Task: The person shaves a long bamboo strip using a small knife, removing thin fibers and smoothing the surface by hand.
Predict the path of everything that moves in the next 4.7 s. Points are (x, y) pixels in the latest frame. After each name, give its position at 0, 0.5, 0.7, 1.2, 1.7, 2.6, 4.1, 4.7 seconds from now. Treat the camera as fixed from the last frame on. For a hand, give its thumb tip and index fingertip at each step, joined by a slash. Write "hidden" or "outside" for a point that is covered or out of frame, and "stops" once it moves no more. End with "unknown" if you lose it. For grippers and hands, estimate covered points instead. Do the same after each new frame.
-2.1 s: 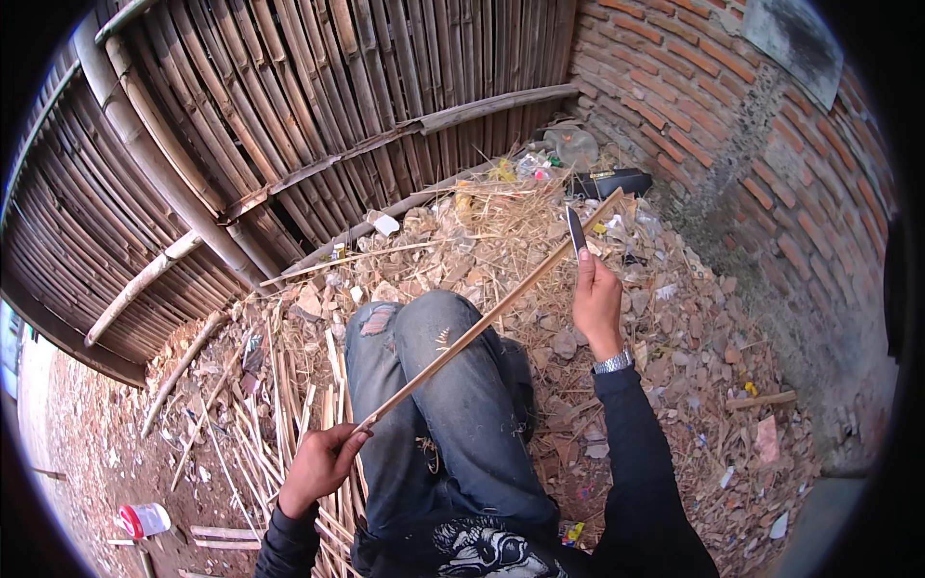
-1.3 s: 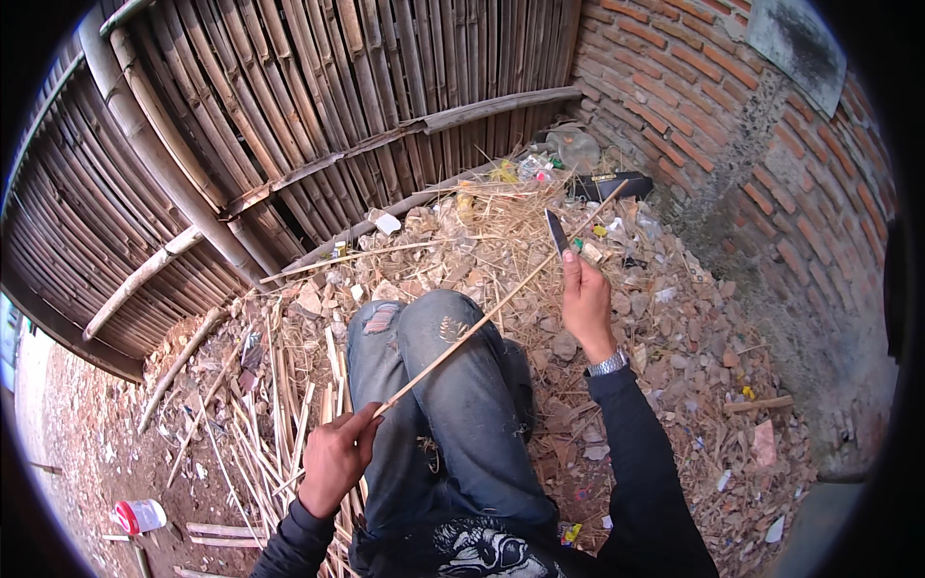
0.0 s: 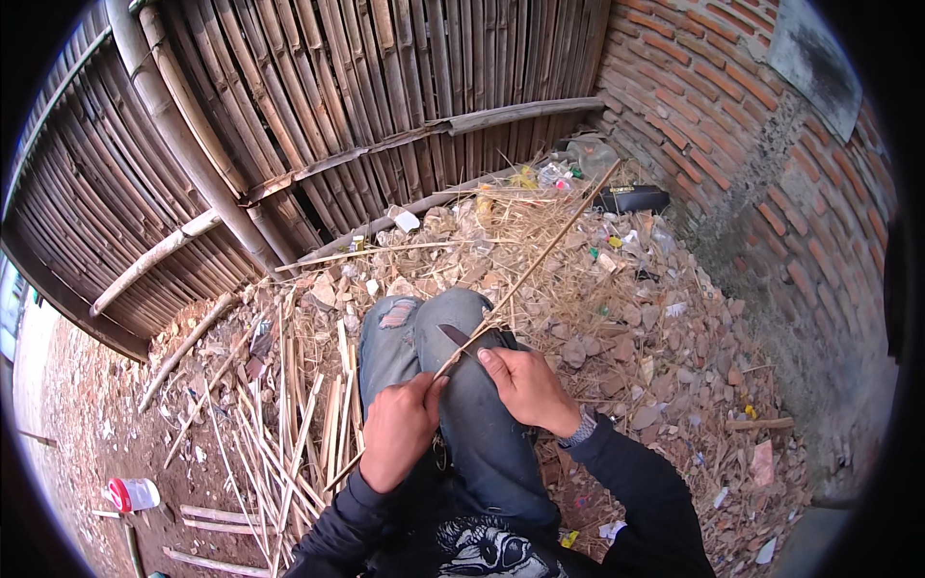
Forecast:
long bamboo strip: (488, 319) (489, 321) (487, 322) (495, 341) (487, 344) (491, 314) stops
small knife with pink handle: (476, 351) (504, 338) (480, 356) (588, 267) (583, 250) (535, 311) (505, 310) (477, 359)
left hand: (440, 382)/(431, 387) (439, 384)/(430, 375) (439, 387)/(431, 372) (381, 424)/(373, 428) (376, 430)/(363, 449) (430, 394)/(442, 421) (437, 390)/(451, 413) (443, 378)/(459, 401)
right hand: (486, 349)/(497, 370) (481, 352)/(484, 352) (465, 373)/(481, 372) (588, 271)/(586, 291) (587, 251)/(585, 272) (538, 316)/(542, 330) (514, 305)/(529, 324) (495, 349)/(511, 367)

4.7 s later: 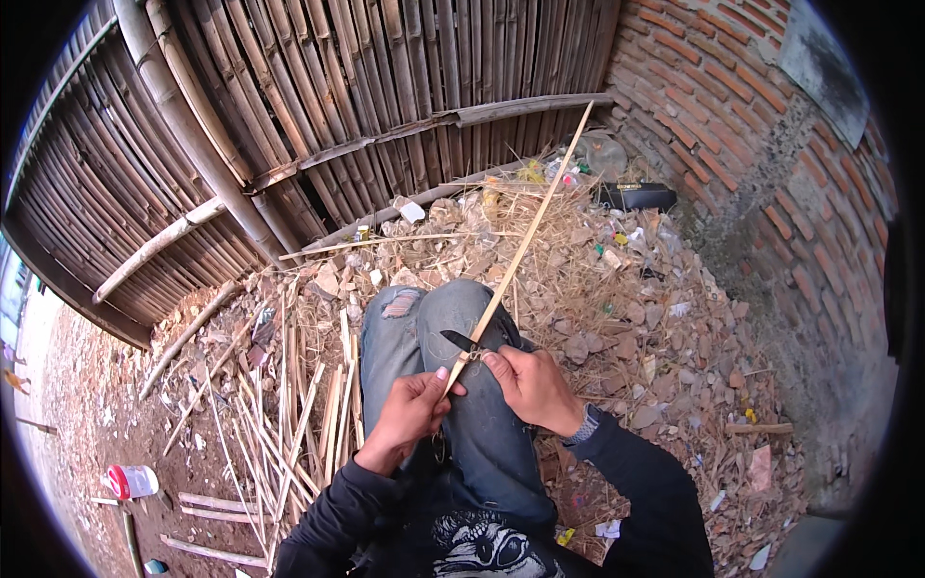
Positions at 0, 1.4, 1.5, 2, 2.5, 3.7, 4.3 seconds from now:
long bamboo strip: (493, 305) (471, 313) (472, 314) (484, 305) (476, 315) (460, 323) (462, 322)
small knife with pink handle: (481, 353) (483, 356) (484, 363) (483, 373) (536, 276) (520, 273) (500, 301)
left hand: (446, 371)/(462, 395) (425, 380)/(454, 412) (426, 379)/(461, 415) (432, 386)/(460, 424) (402, 427)/(422, 462) (383, 448)/(396, 484) (350, 469)/(357, 492)
right hand: (499, 343)/(514, 363) (478, 370)/(500, 369) (476, 376)/(504, 377) (481, 362)/(515, 369) (522, 292)/(548, 314) (500, 291)/(532, 300) (503, 287)/(536, 300)

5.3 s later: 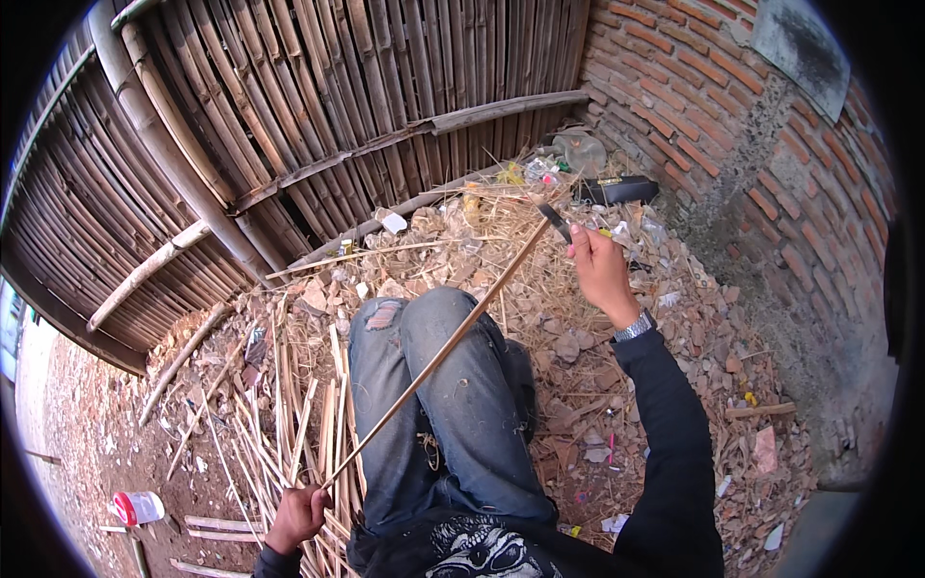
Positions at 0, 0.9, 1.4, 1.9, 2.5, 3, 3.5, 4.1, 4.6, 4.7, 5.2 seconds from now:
long bamboo strip: (441, 354) (453, 336) (458, 317) (471, 302) (478, 301) (469, 316) (482, 302) (488, 313) (499, 313) (495, 317) (456, 304)
small knife with pink handle: (568, 234) (533, 276) (481, 329) (494, 335) (488, 348) (535, 257) (492, 329) (487, 323) (485, 329) (489, 337) (539, 412)
left hand: (322, 490)/(325, 507) (341, 471)/(341, 498) (376, 427)/(374, 459) (419, 393)/(414, 426) (430, 386)/(426, 418) (374, 458)/(383, 456) (413, 422)/(418, 431) (411, 431)/(405, 425) (416, 434)/(427, 445) (415, 434)/(430, 449) (419, 425)/(434, 428)
right hand: (570, 226)/(574, 256) (535, 271)/(537, 302) (490, 316)/(504, 340) (503, 320)/(514, 348) (493, 328)/(509, 367) (536, 254)/(541, 291) (497, 317)/(515, 348) (469, 337)/(501, 345) (473, 353)/(486, 357) (474, 369)/(486, 371) (540, 459)/(545, 454)

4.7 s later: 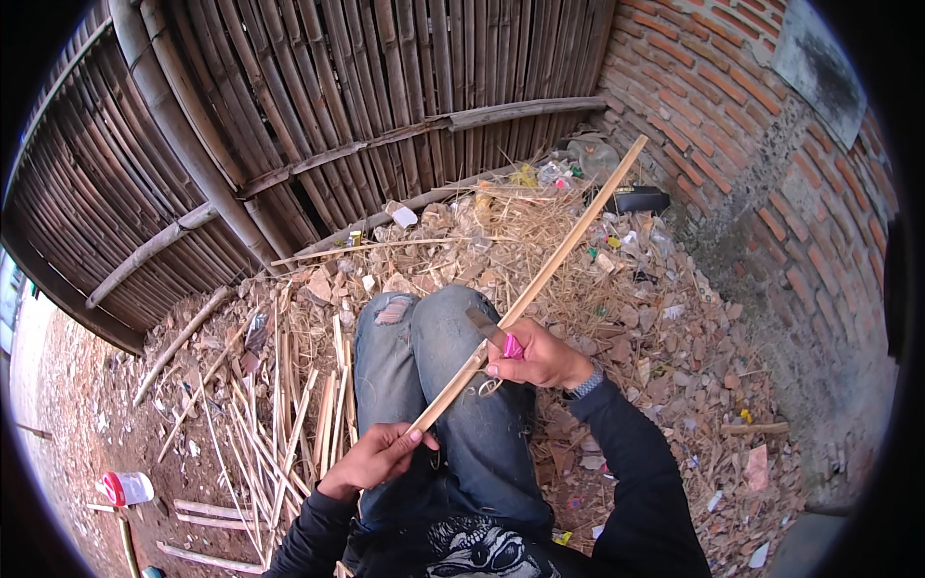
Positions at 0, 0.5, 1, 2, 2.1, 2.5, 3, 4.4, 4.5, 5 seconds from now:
long bamboo strip: (509, 319) (470, 303) (395, 287) (455, 371) (458, 371) (475, 356) (489, 346) (484, 322) (484, 321) (475, 332)
small knife with pink handle: (502, 340) (549, 417) (587, 475) (577, 291) (596, 273) (567, 299) (490, 387) (600, 314) (589, 311) (537, 292)
left hand: (420, 433)/(433, 448) (424, 423)/(439, 427) (408, 371)/(416, 396) (309, 483)/(294, 487) (308, 481)/(294, 487) (335, 466)/(319, 471) (388, 437)/(371, 446) (383, 451)/(376, 473) (382, 454)/(375, 475) (357, 464)/(351, 471)
right hand: (485, 370)/(496, 373) (547, 465)/(551, 459) (589, 512)/(587, 504) (586, 299)/(581, 317) (593, 281)/(591, 302) (569, 304)/(568, 331) (498, 382)/(510, 407) (566, 331)/(572, 321) (552, 323)/(563, 309) (504, 300)/(512, 316)

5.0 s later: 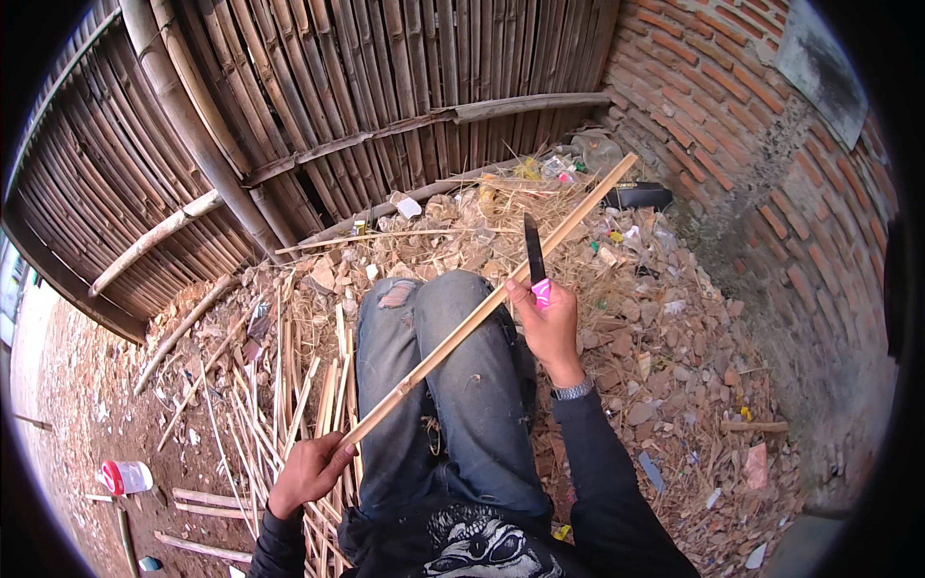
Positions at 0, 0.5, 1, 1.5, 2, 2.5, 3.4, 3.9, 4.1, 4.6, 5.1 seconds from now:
long bamboo strip: (477, 316) (478, 338) (482, 330) (489, 322) (482, 327) (484, 324) (478, 331) (471, 329) (483, 322) (475, 325) (476, 326)
small knife with pink handle: (539, 277) (584, 266) (535, 287) (482, 338) (531, 296) (543, 274) (610, 233) (559, 269) (490, 343) (604, 252) (569, 265)
left hand: (358, 448)/(351, 456) (360, 444)/(352, 436) (388, 431)/(381, 415) (421, 409)/(412, 398) (395, 420)/(385, 419) (381, 431)/(378, 419) (351, 442)/(356, 427) (353, 438)/(351, 428) (378, 425)/(376, 414) (359, 439)/(355, 441) (360, 437)/(356, 443)
right hand: (506, 285)/(514, 301) (583, 266)/(581, 261) (541, 289)/(538, 265) (492, 356)/(482, 325) (538, 304)/(534, 276) (549, 281)/(549, 253) (608, 243)/(615, 217) (558, 281)/(557, 255) (502, 352)/(490, 324) (600, 259)/(601, 237) (560, 281)/(561, 257)

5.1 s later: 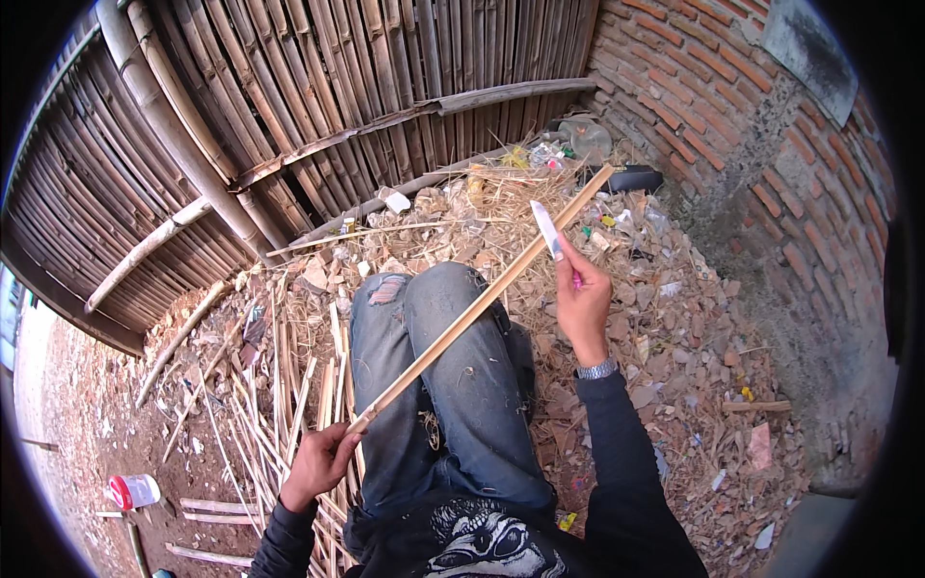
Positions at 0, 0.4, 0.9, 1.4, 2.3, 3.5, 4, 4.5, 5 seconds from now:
long bamboo strip: (467, 318) (465, 318) (474, 303) (477, 291) (469, 313) (467, 321) (465, 339) stops
small knife with pink handle: (558, 251) (513, 295) (492, 317) (495, 328) (496, 296) (531, 257) (501, 313) (491, 332) (509, 291)
left hand: (357, 436)/(354, 442) (363, 437)/(369, 445) (412, 404)/(421, 432) (421, 386)/(423, 417) (394, 431)/(392, 463) (397, 444)/(390, 436) (412, 438)/(414, 408) stops
right hand: (549, 268)/(549, 243) (516, 313)/(512, 286) (502, 324)/(496, 300) (493, 338)/(490, 328) (485, 302)/(515, 314) (500, 271)/(502, 283) (487, 325)/(517, 333) (490, 323)/(520, 330) (500, 296)/(527, 304)

